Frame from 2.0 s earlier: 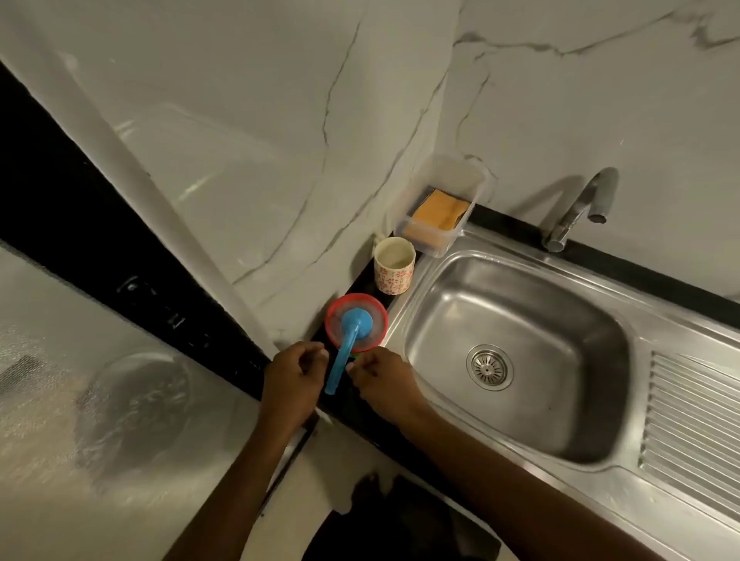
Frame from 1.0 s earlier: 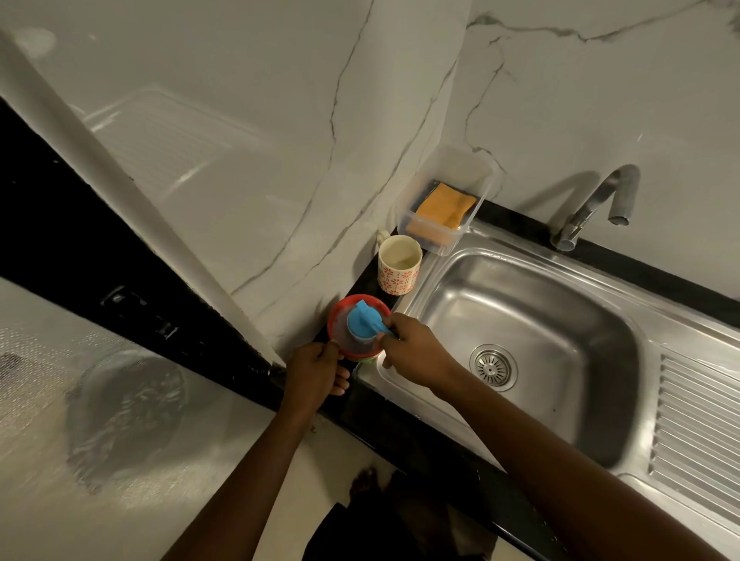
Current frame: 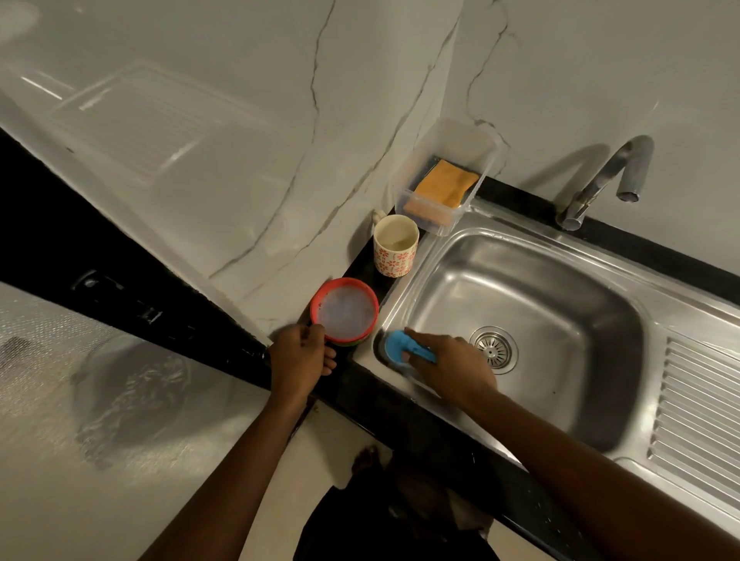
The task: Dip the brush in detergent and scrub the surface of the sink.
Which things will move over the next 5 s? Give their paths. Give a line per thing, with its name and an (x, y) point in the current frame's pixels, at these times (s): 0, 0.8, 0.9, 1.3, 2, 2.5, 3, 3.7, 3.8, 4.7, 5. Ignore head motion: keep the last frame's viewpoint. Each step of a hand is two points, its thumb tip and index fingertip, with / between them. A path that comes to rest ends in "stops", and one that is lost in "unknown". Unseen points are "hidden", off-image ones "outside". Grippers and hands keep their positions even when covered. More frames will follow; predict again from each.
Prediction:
blue dish brush: (406, 347) (403, 326) (396, 344) (409, 361) (475, 398) (434, 373) (489, 407) (475, 412) (483, 424) (618, 495) (521, 427)
left hand: (316, 329)/(324, 340) (316, 328)/(326, 335) (315, 328)/(325, 334) (317, 332)/(329, 356) (368, 351)/(376, 366) (390, 355)/(397, 371) (419, 358)/(422, 379) (439, 358)/(443, 379) (444, 357)/(447, 378) (477, 377)/(478, 400) (488, 388)/(488, 411)
right hand: (407, 350)/(408, 320) (402, 333)/(408, 310) (395, 349)/(398, 322) (407, 368)/(409, 353) (469, 406)/(471, 392) (430, 381)/(432, 366) (481, 413)/(486, 392) (479, 421)/(483, 384) (487, 432)/(492, 393) (611, 501)/(625, 468) (518, 433)/(527, 406)

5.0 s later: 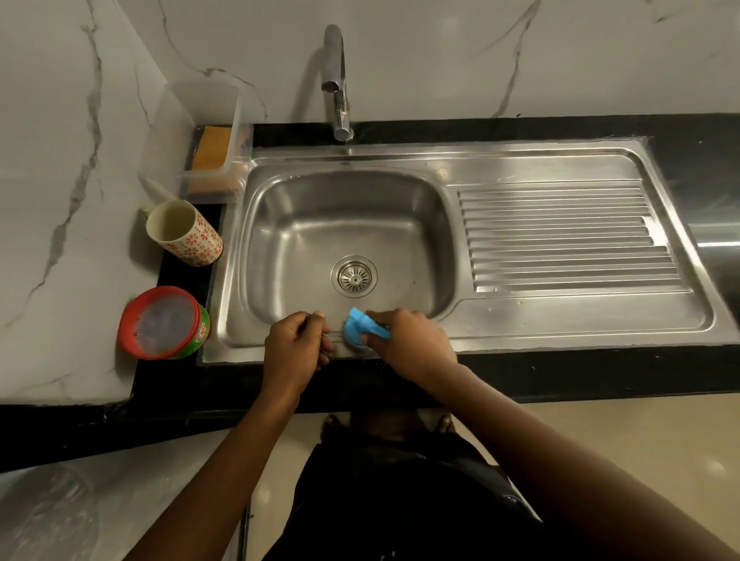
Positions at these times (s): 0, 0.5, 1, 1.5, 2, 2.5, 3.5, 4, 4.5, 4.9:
blue dish brush: (364, 327) (431, 316) (488, 312) (486, 313) (447, 320) (471, 326) (586, 331) (488, 317) (602, 302) (544, 298)
left hand: (318, 313)/(329, 332) (335, 313)/(343, 334) (341, 309)/(351, 329) (361, 304)/(367, 325) (387, 305)/(392, 326) (393, 302)/(398, 323) (440, 304)/(442, 324) (460, 304)/(461, 325) (463, 300)/(465, 320) (463, 295)/(465, 315)
right hand: (364, 333)/(367, 307) (426, 325)/(436, 313) (488, 321)/(498, 292) (490, 321)/(497, 294) (449, 325)/(457, 296) (469, 333)/(478, 318) (591, 340)/(605, 319) (491, 323)/(504, 295) (601, 310)/(613, 299) (543, 303)/(551, 289)

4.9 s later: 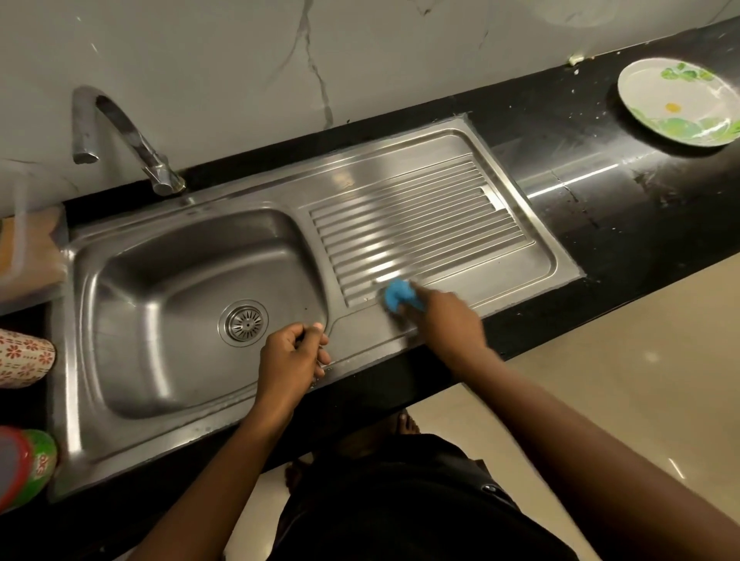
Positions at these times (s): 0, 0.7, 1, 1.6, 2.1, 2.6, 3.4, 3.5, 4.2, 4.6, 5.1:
blue dish brush: (402, 296) (367, 331) (482, 274) (334, 331) (127, 351) outside outside outside (282, 316) (434, 272) (462, 262)
left hand: (317, 324)/(327, 342) (311, 323)/(322, 341) (299, 332)/(311, 348) (258, 343)/(272, 360) (121, 418)/(144, 431) outside/(18, 529) outside/(12, 533) outside/(11, 531) (187, 367)/(204, 384) (310, 316)/(322, 333) (349, 307)/(359, 325)
right hand: (399, 304)/(409, 284) (372, 337)/(375, 303) (483, 285)/(494, 267) (327, 339)/(333, 334) (131, 334)/(141, 359) outside outside outside (292, 307)/(292, 319) (431, 277)/(438, 265) (467, 269)/(469, 253)

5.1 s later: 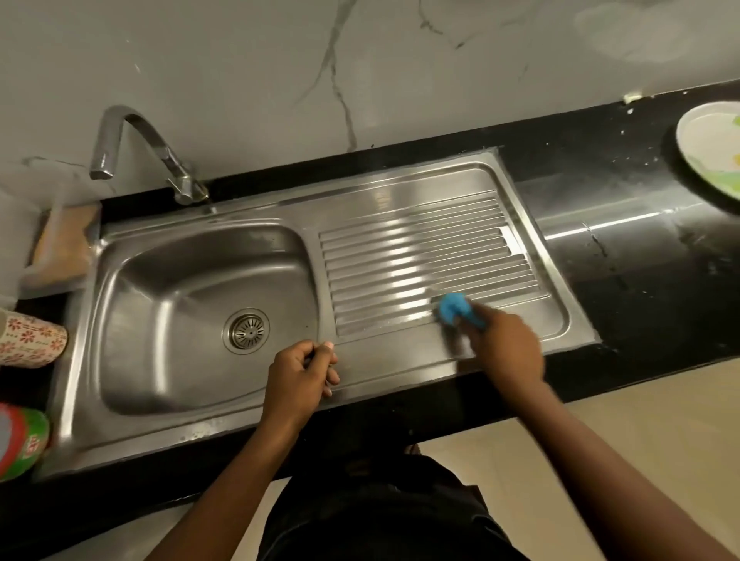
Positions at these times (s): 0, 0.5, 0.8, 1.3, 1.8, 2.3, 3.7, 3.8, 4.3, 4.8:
blue dish brush: (458, 310) (411, 335) (553, 307) (543, 324) (459, 350) (462, 344) (525, 223) (530, 236) (528, 268) (448, 292)
left hand: (327, 344)/(335, 363) (347, 335)/(353, 356) (354, 341)/(360, 360) (383, 340)/(390, 361) (404, 336)/(411, 355) (410, 332)/(416, 351) (401, 330)/(410, 348) (402, 331)/(410, 350) (402, 327)/(410, 346) (362, 329)/(369, 349)
right hand: (461, 319)/(468, 301) (412, 342)/(418, 318) (556, 318)/(569, 303) (548, 332)/(555, 315) (461, 358)/(468, 344) (464, 351)/(468, 329) (531, 232)/(534, 216) (537, 246)/(541, 230) (530, 280)/(538, 266) (450, 301)/(454, 286)

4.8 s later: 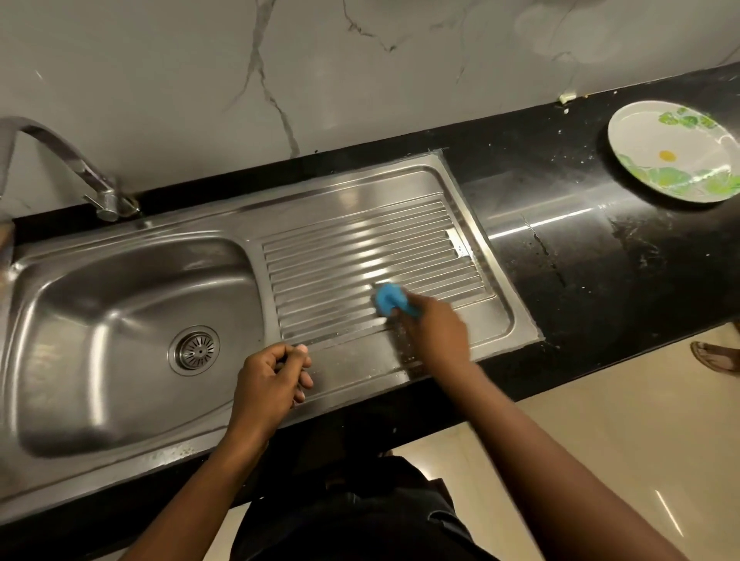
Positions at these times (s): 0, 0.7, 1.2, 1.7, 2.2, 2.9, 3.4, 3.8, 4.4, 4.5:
blue dish brush: (393, 300) (307, 324) (374, 294) (412, 283) (281, 316) (384, 279) (396, 268) (356, 279) (448, 253) (461, 247)
left hand: (302, 346)/(310, 366) (250, 350)/(260, 367) (246, 354)/(255, 373) (251, 352)/(259, 371) (246, 348)/(255, 366) (242, 343)/(250, 363) (274, 325)/(282, 345) (271, 322)/(280, 340) stops
right hand: (395, 309)/(400, 293) (316, 334)/(317, 306) (374, 306)/(379, 298) (405, 294)/(418, 286) (281, 326)/(292, 299) (387, 290)/(390, 279) (395, 278)/(403, 264) (354, 288)/(365, 268) (444, 263)/(458, 251) (459, 259)/(476, 248)

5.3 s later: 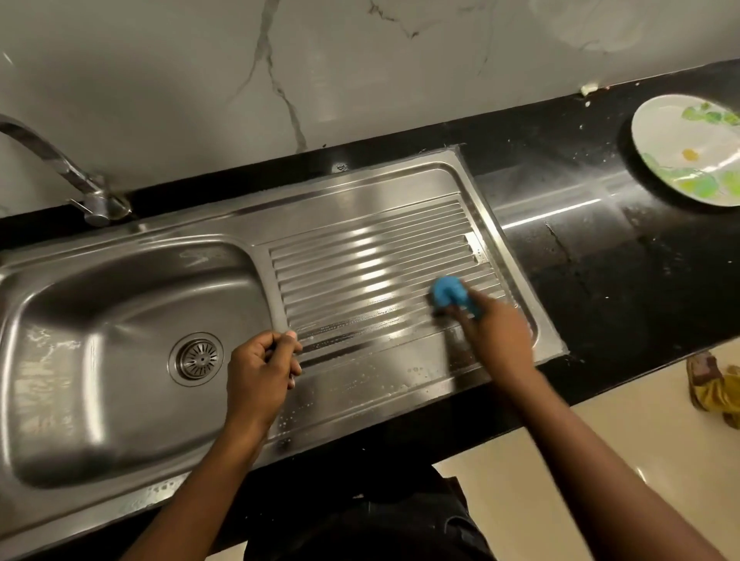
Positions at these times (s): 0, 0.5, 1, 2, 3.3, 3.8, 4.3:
blue dish brush: (453, 294) (327, 296) (466, 250) (419, 309) (7, 443) outside outside
left hand: (292, 332)/(301, 350) (279, 335)/(290, 353) (274, 339)/(285, 357) (272, 356)/(283, 376) (4, 513)/(30, 529) outside outside
right hand: (454, 307)/(462, 287) (333, 308)/(337, 274) (469, 264)/(479, 251) (421, 322)/(429, 295) (13, 422)/(28, 451) outside outside

